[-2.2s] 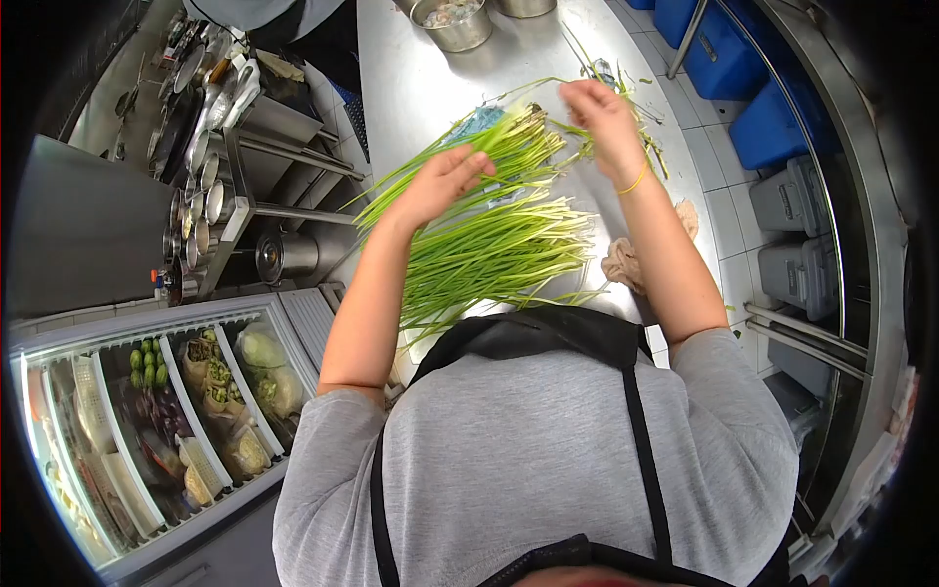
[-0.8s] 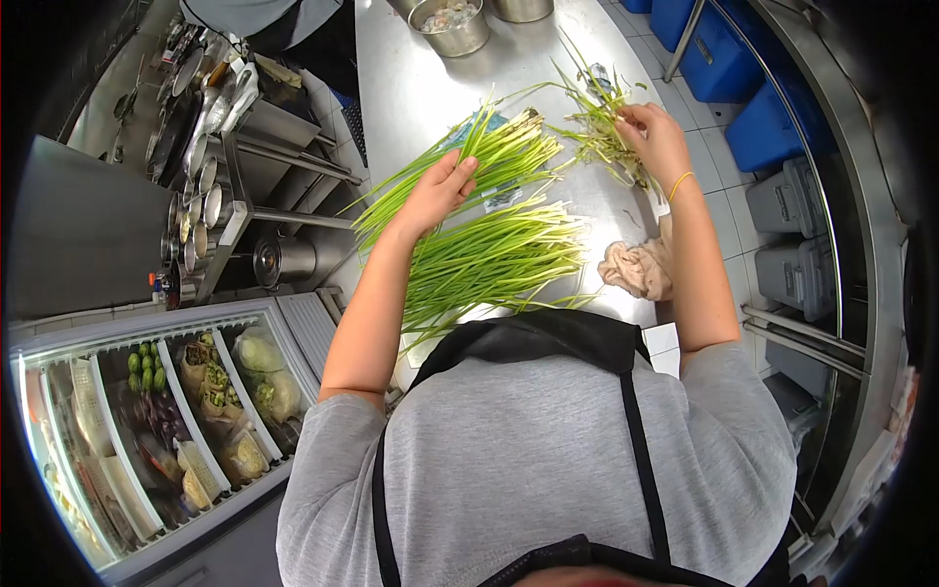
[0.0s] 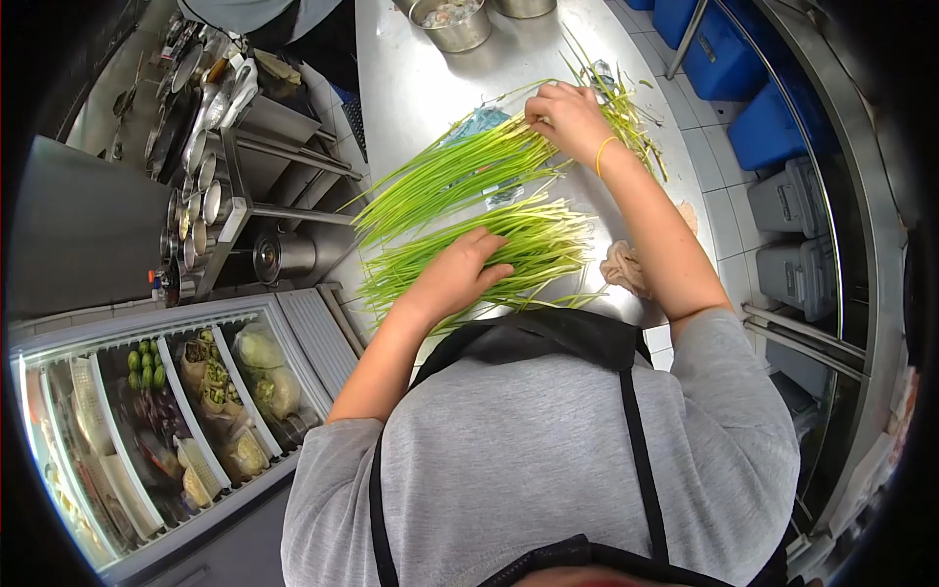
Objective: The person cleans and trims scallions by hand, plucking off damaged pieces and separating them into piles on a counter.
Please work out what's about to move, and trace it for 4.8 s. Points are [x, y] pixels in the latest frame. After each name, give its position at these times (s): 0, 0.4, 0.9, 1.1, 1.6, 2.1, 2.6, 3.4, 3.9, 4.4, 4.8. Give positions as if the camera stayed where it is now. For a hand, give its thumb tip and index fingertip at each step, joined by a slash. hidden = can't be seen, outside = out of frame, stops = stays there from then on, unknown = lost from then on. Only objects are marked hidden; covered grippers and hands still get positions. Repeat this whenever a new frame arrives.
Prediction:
small bunch of scallions: hidden [479, 172] [483, 162] [481, 163] [475, 166] [481, 165] [478, 172] [484, 172] [482, 169] [460, 201] hidden
left hand: [510, 268]/[499, 244] [494, 197]/[487, 165] [511, 169]/[497, 165] [503, 172]/[492, 160] [486, 170]/[497, 174] [498, 164]/[512, 175] [491, 172]/[499, 191] [501, 173]/[503, 182] [497, 166]/[498, 177] [468, 208]/[456, 210] [501, 224]/[498, 209]
right hand: [539, 125]/[539, 124] [546, 160]/[538, 151] [538, 156]/[536, 140] [527, 156]/[532, 146] [613, 99]/[614, 96] [542, 136]/[541, 123] [588, 102]/[592, 100] [528, 167]/[532, 154] [536, 160]/[533, 161] [596, 137]/[600, 136] [543, 152]/[537, 148]

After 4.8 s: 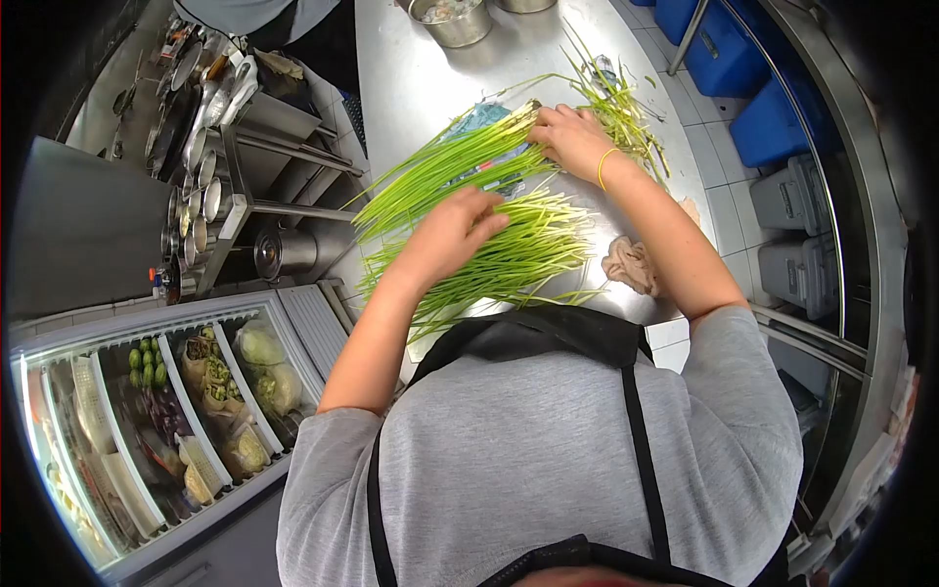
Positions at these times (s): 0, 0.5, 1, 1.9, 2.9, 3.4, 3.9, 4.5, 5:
left hand: [502, 220]/[499, 204] [507, 170]/[501, 163] [504, 164]/[503, 154] [491, 154]/[503, 166] [494, 151]/[499, 158] [498, 153]/[497, 155] [493, 151]/[487, 151] [504, 154]/[496, 149] [495, 154]/[489, 153]
right hand: [544, 147]/[539, 143] [550, 158]/[544, 151] [541, 137]/[536, 124] [549, 141]/[551, 134] [520, 167]/[527, 158] [610, 118]/[619, 117] [593, 116]/[606, 110] [539, 152]/[543, 146] [590, 128]/[597, 120]

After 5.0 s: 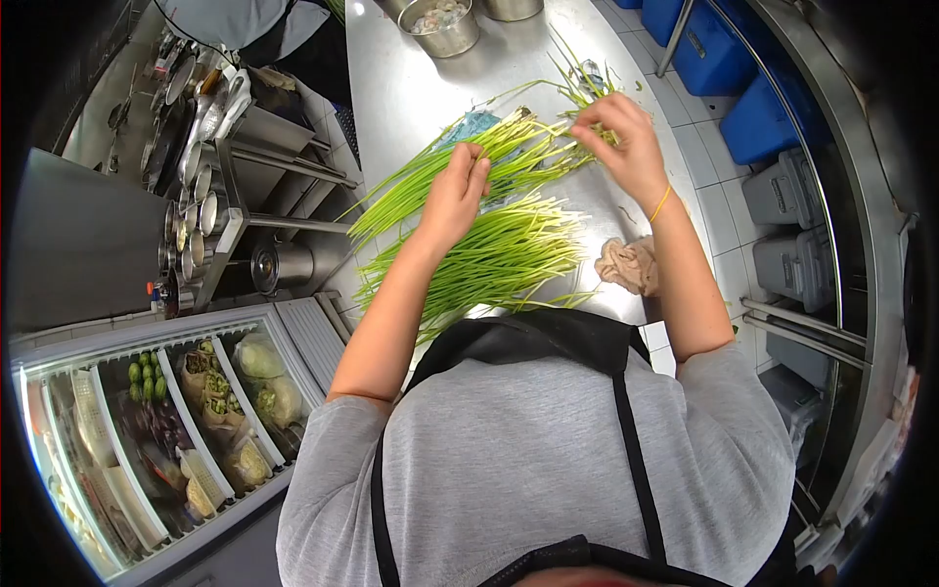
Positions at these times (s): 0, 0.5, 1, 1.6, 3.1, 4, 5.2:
left hand: [485, 161]/[480, 160] [484, 161]/[480, 159] [498, 172]/[493, 179] [501, 169]/[498, 183] [491, 176]/[480, 170] [487, 172]/[479, 173] [498, 175]/[487, 168]
right hand: [577, 132]/[584, 124] [552, 157]/[554, 144] [596, 122]/[598, 108] [549, 155]/[549, 147] [600, 104]/[605, 101] [593, 127]/[594, 112] [531, 142]/[532, 141]

